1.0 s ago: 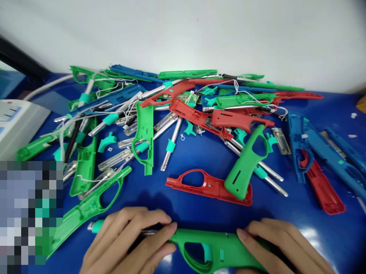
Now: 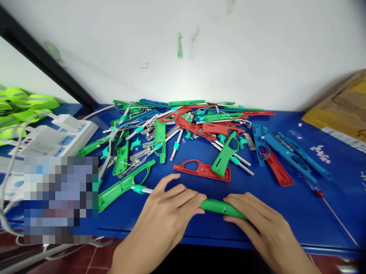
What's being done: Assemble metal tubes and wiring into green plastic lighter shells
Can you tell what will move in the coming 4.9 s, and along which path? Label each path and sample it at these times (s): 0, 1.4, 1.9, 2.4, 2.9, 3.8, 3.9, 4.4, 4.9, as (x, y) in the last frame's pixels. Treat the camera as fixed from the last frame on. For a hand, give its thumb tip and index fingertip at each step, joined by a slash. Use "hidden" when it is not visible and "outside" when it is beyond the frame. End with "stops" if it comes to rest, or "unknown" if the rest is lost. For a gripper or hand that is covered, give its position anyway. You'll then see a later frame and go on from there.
assembled green lighter: (209, 205) (237, 238) (203, 212) (176, 199) (153, 186) (164, 181) (165, 181) (173, 191) (176, 193)
left hand: (205, 204)/(209, 202) (166, 183)/(177, 171) (200, 200)/(204, 191) (182, 205)/(195, 186) (150, 183)/(174, 172) (169, 188)/(179, 169) (176, 190)/(180, 168) (190, 204)/(192, 179) (190, 207)/(195, 183)
right hand: (230, 217)/(223, 204) (266, 252)/(254, 230) (219, 231)/(212, 207) (295, 220)/(289, 196) (357, 182)/(357, 183) unknown

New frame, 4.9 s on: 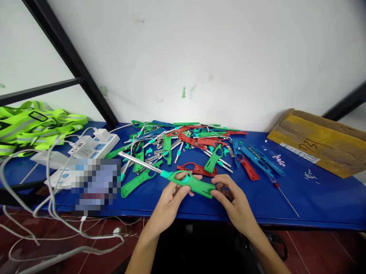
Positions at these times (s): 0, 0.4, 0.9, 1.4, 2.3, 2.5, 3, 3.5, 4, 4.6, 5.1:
screwdriver: (280, 189) (280, 189) (281, 185) (229, 193) (224, 192) (224, 192) (225, 196) (224, 196) (222, 199) (224, 200) (222, 198)
left hand: (189, 184)/(192, 174) (188, 181)/(192, 173) (193, 181)/(188, 175) (191, 181)/(180, 180) stops
right hand: (213, 188)/(210, 185) (214, 192)/(210, 183) (273, 176)/(275, 172) (232, 186)/(239, 176) (228, 184)/(233, 175) (228, 184)/(233, 175) (227, 188)/(233, 180) (228, 189)/(233, 181) (226, 195)/(230, 187) (225, 190)/(228, 178) (220, 189)/(224, 179)

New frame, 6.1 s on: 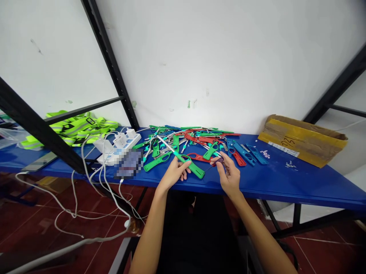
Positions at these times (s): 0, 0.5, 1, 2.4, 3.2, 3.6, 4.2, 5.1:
screwdriver: (212, 164) (212, 165) (212, 165) (212, 164) (213, 165) (212, 166) (215, 165) (225, 167)
left hand: (192, 160)/(185, 161) (192, 161)/(186, 161) (192, 161)/(186, 161) (193, 161)/(186, 162) (193, 162)/(186, 162) (194, 162)/(187, 162) (193, 162)/(187, 162) (191, 162)/(192, 166)
right hand: (218, 163)/(218, 152) (217, 164)/(216, 153) (216, 165)/(216, 154) (215, 166)/(212, 159) (216, 166)/(213, 157) (215, 167)/(215, 157) (215, 168)/(214, 162) (198, 179)/(195, 165)

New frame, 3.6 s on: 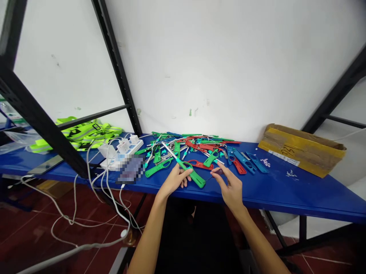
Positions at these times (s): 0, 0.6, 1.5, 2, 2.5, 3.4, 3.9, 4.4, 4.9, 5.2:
assembled green lighter: (187, 169) (187, 170) (190, 171) (289, 134) hidden hidden hidden hidden hidden hidden
screwdriver: (212, 173) (215, 173) (220, 175) stops
green lighter shell half: (211, 158) (211, 158) (211, 158) (211, 158) (211, 158) (211, 158) (211, 158) (213, 154) (214, 139) (212, 140)
left hand: (194, 168)/(187, 168) (194, 168)/(187, 169) (192, 169)/(192, 172) (194, 173)/(197, 173) (194, 173)/(197, 175) (192, 170)/(193, 170) (189, 137)/(187, 133) (193, 142)/(192, 137) (199, 146)/(199, 140) (199, 146)/(199, 142)
right hand: (215, 174)/(215, 163) (215, 175)/(213, 169) (198, 186)/(195, 172) (304, 137)/(298, 137) (291, 133)/(298, 126) (201, 161)/(200, 155) (206, 147)/(206, 143) (210, 153)/(208, 149) (212, 139)/(211, 135) (211, 139)/(210, 137)

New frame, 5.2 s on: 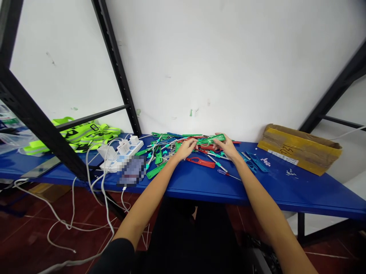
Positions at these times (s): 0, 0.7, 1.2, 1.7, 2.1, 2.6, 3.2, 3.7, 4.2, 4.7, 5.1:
green lighter shell half: (214, 140) (198, 176) (202, 174) stops
metal tube with wires: (220, 156) hidden hidden (227, 155) (224, 149) (218, 146) (212, 151) (202, 145) (192, 146) (189, 170) (187, 170)
left hand: (200, 146)/(200, 142) (192, 147)/(191, 142) (191, 146)/(191, 142) unknown
right hand: (212, 140)/(211, 137) (206, 169)/(209, 169) (212, 159)/(212, 156) (218, 151)/(217, 149) (218, 141)/(216, 141) (213, 141)/(211, 141) (208, 145)/(207, 143) (205, 145)/(205, 139) (215, 147)/(218, 137) (213, 172)/(211, 159) (214, 173)/(209, 165)

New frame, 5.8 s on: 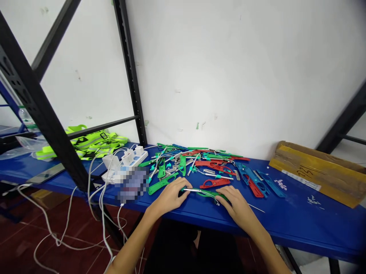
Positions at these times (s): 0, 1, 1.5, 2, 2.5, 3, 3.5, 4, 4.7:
green lighter shell half: (210, 195) (207, 196) (203, 190) (204, 195) (202, 197) stops
metal tube with wires: (188, 190) (186, 189) (185, 183) (186, 188) (183, 189) (181, 188) (180, 187) (180, 190) (181, 190)
right hand: (217, 197)/(213, 194) (216, 201)/(214, 200) (208, 194)/(206, 186) (215, 193)/(206, 189) (212, 198)/(205, 192) (209, 196)/(209, 193) (210, 193)/(207, 193) (210, 194)/(208, 194) (210, 196)/(209, 197)

